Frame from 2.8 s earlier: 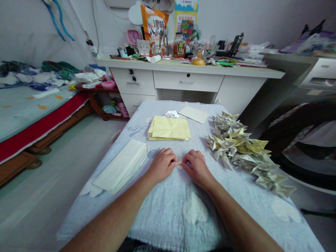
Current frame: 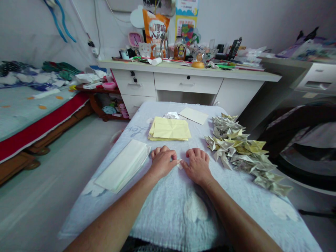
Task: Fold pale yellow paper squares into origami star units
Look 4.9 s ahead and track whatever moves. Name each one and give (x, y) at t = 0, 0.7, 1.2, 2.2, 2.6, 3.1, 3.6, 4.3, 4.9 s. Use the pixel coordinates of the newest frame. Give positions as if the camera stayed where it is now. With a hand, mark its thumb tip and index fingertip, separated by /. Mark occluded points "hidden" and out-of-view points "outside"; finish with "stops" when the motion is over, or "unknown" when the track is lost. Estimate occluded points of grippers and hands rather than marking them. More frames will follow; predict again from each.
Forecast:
left hand: (180, 162)/(175, 160) (177, 162)/(178, 157) (181, 159)/(179, 158) (178, 165)/(181, 168) (181, 167)/(182, 169) (181, 165)/(182, 169) (178, 163)/(177, 165) (177, 162)/(174, 164) (181, 163)/(177, 162)
right hand: (182, 160)/(187, 156) (182, 164)/(185, 161) (183, 162)/(184, 156) (187, 165)/(184, 164) (185, 166)/(182, 168) (183, 166)/(183, 167) (184, 163)/(185, 165) stops

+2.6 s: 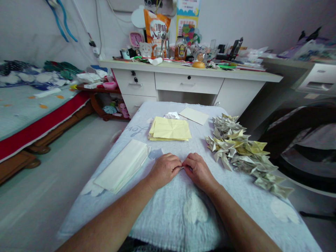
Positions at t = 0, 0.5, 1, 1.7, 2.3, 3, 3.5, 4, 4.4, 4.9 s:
left hand: (181, 168)/(182, 170) (181, 166)/(182, 169) (178, 164)/(177, 166) (177, 163)/(174, 165) (182, 164)/(177, 162) (178, 162)/(177, 162) (179, 163)/(177, 162) (179, 163)/(177, 162) (182, 164)/(177, 163) (180, 165)/(179, 160)
right hand: (185, 166)/(182, 168) (183, 166)/(183, 168) (184, 163)/(185, 166) (184, 162)/(185, 164) (184, 162)/(185, 164) (184, 162)/(185, 163) (181, 162)/(184, 159) (188, 163)/(185, 157) (186, 163)/(183, 156) (187, 166)/(184, 159)

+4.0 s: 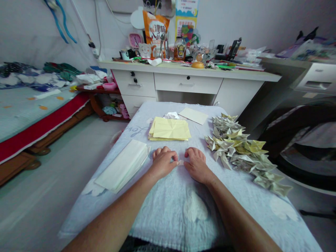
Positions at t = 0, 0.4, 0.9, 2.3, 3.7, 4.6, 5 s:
right hand: (187, 162)/(185, 157) (185, 162)/(183, 155) (187, 165)/(184, 158) (188, 160)/(187, 162) (184, 159)/(183, 161) (181, 166)/(181, 162) (181, 164)/(183, 160)

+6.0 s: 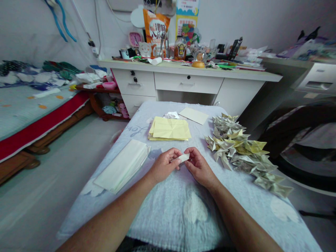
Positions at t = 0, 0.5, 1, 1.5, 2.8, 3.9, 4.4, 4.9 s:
small pale folded origami piece: (183, 158) (181, 163) (181, 163) (184, 165) (182, 164) (183, 163) (182, 156) (181, 156)
left hand: (182, 160)/(183, 158) (180, 159)/(184, 160) (181, 164)/(180, 157) (185, 168)/(183, 160) (186, 168)/(182, 157) (185, 164)/(183, 155) (183, 160)/(181, 153) (183, 158)/(181, 152)

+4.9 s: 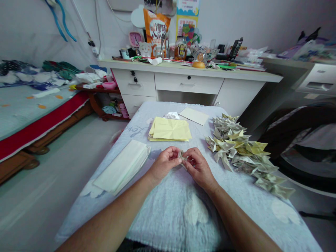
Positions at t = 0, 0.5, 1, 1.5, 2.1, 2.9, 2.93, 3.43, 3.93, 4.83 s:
small pale folded origami piece: (182, 157) (179, 154) (178, 155) (240, 148) hidden hidden hidden hidden hidden hidden
long cream folded paper sheets: (122, 167) (122, 167) (122, 167) (122, 167) (122, 167) (124, 161) (124, 161) (119, 156) (113, 155) hidden
left hand: (183, 159)/(181, 153) (180, 156)/(177, 146) (181, 156)/(179, 151) (179, 156)/(178, 149) (180, 167)/(183, 159) (127, 172)/(122, 159) (126, 172)/(123, 160) (112, 164)/(119, 153) (108, 158)/(108, 160) unknown
right hand: (183, 161)/(182, 158) (182, 164)/(185, 159) (186, 162)/(182, 164) (233, 141)/(230, 141) (238, 139)/(234, 137) (143, 168)/(138, 166) (142, 168)/(136, 167) (144, 156)/(138, 153) (135, 142)/(127, 136) (152, 145)/(150, 146)

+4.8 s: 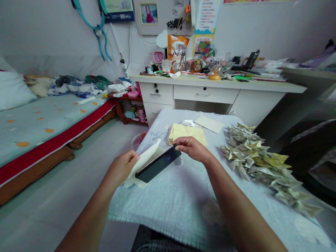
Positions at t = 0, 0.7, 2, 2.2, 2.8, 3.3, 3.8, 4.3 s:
black smartphone: (159, 165) (187, 180) (191, 176) (190, 176) (190, 176) (189, 174) stops
right hand: (175, 149)/(173, 149) (196, 155)/(194, 156) (196, 172)/(193, 160) (200, 166)/(193, 161) (195, 172)/(193, 160) (188, 184)/(194, 161) (198, 165)/(194, 168) (186, 172)/(192, 164)

